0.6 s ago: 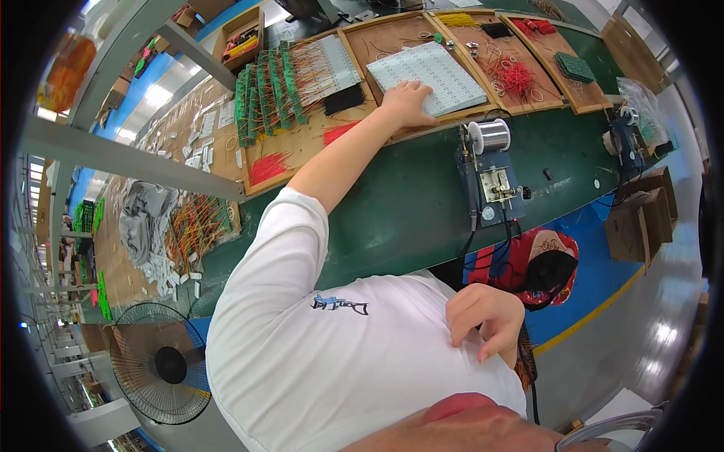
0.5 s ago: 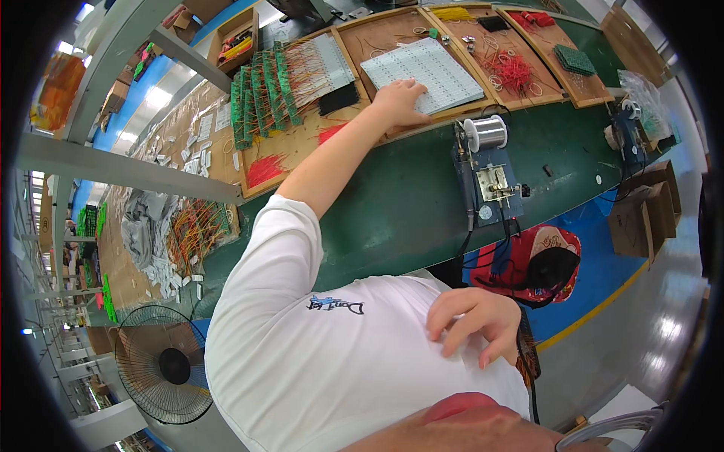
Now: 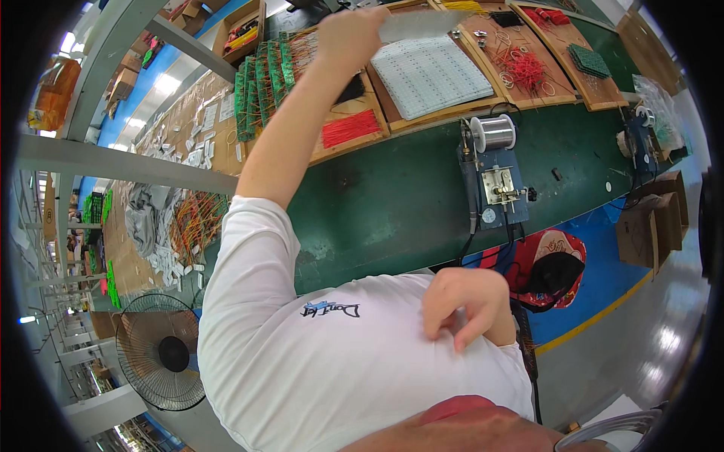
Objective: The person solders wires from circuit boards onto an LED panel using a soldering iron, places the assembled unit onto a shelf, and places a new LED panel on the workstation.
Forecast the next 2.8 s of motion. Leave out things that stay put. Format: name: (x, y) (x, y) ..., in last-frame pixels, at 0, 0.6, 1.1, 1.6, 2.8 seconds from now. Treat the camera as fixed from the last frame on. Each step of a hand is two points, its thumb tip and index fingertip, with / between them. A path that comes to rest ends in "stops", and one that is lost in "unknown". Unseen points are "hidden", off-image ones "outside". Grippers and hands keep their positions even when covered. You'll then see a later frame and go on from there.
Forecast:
white LED panel: (416, 25) (336, 185) (355, 223) (362, 220) (362, 220)
left hand: (372, 27)/(382, 18) (299, 252)/(306, 248) (326, 275)/(306, 243) (318, 255)/(311, 239) (182, 220)/(170, 228)
right hand: (459, 351)/(440, 338) (418, 198)/(393, 169) (403, 221)/(394, 196) (461, 205)/(463, 198) (504, 185)/(508, 183)

